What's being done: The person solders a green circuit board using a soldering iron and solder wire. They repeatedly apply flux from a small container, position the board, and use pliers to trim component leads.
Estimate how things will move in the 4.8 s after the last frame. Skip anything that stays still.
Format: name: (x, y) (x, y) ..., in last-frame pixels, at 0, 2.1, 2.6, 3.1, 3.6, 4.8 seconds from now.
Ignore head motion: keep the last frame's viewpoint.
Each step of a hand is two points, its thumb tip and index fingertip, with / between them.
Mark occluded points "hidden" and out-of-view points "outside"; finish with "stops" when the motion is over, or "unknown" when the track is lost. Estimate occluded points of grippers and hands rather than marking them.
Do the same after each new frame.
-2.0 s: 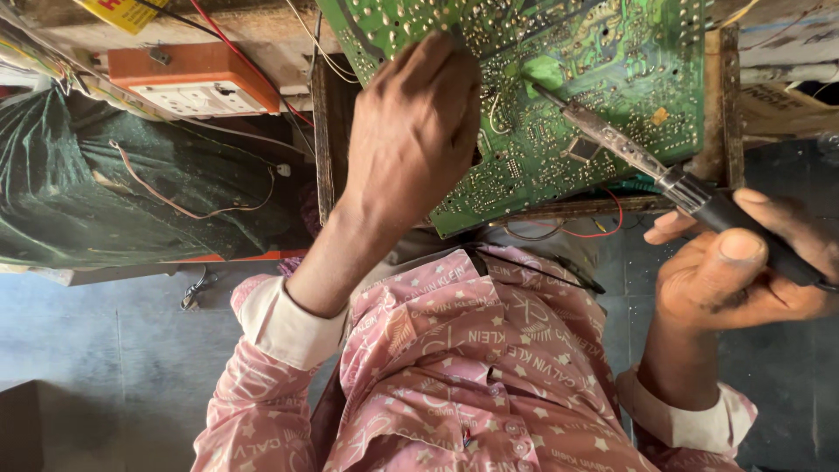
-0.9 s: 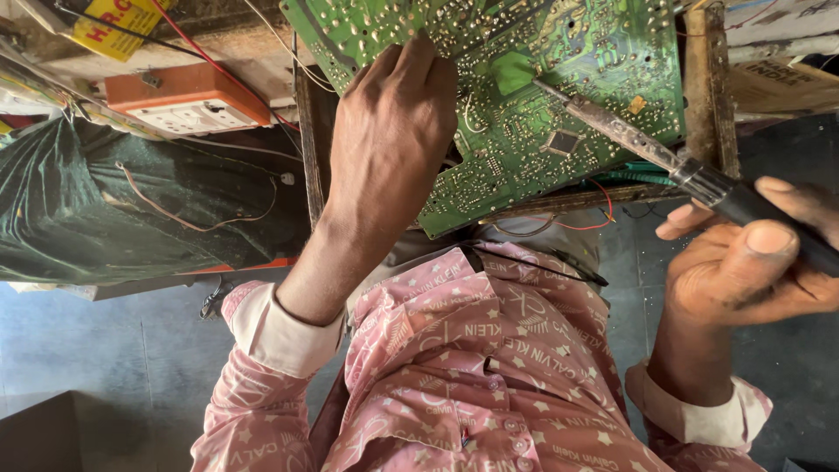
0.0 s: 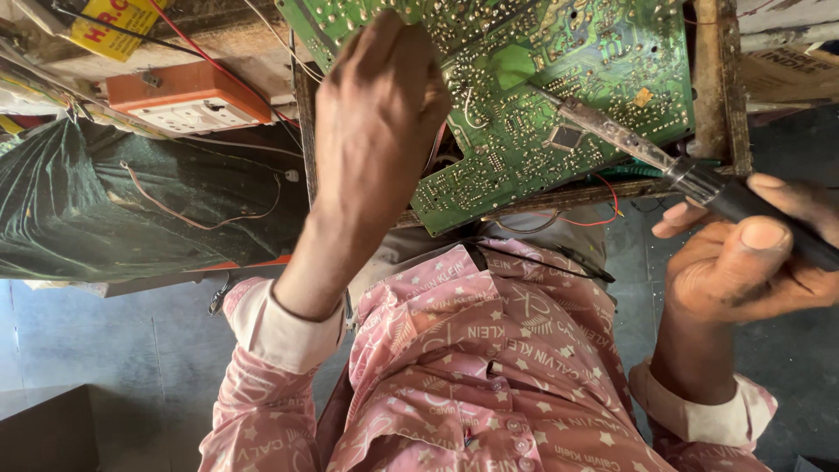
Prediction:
green circuit board: (511, 68) (511, 68) (511, 68) (515, 45) outside outside
left hand: (429, 79)/(422, 68) (436, 145)/(433, 86) (391, 130)/(320, 86) (445, 121)/(389, 86) (520, 108)/(460, 87) (422, 101)/(465, 80)

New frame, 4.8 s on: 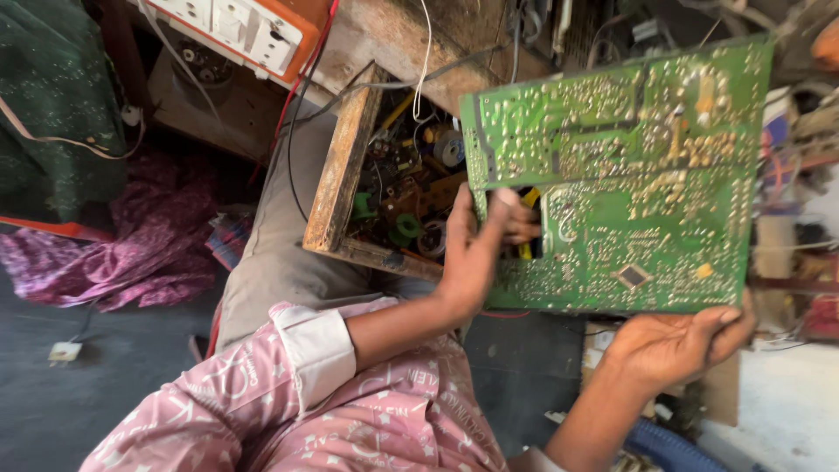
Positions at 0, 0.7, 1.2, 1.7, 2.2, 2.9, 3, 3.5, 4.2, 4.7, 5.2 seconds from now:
green circuit board: (612, 187) (578, 259) (562, 223) (540, 221) (581, 212) (591, 195) (591, 199) (591, 198) (590, 201) stops
red toothbrush: hidden hidden hidden hidden hidden (617, 239) (596, 243) (609, 233) (591, 230) (607, 219) (713, 375)
left hand: (508, 194)/(510, 190) (465, 150)/(500, 203) (466, 128)/(494, 177) (419, 169)/(448, 204) (444, 180)/(477, 214) (459, 184)/(510, 204) (459, 184)/(512, 205) (459, 181)/(512, 204) stops
right hand: (738, 308)/(725, 308) (556, 296)/(559, 290) (561, 260)/(560, 265) (666, 191)/(668, 192) (678, 291)/(678, 295) (626, 240)/(636, 260) (625, 239)/(635, 258) (655, 229)/(664, 231) (643, 224)/(636, 226) (620, 228)/(623, 235) (678, 345)/(678, 349)

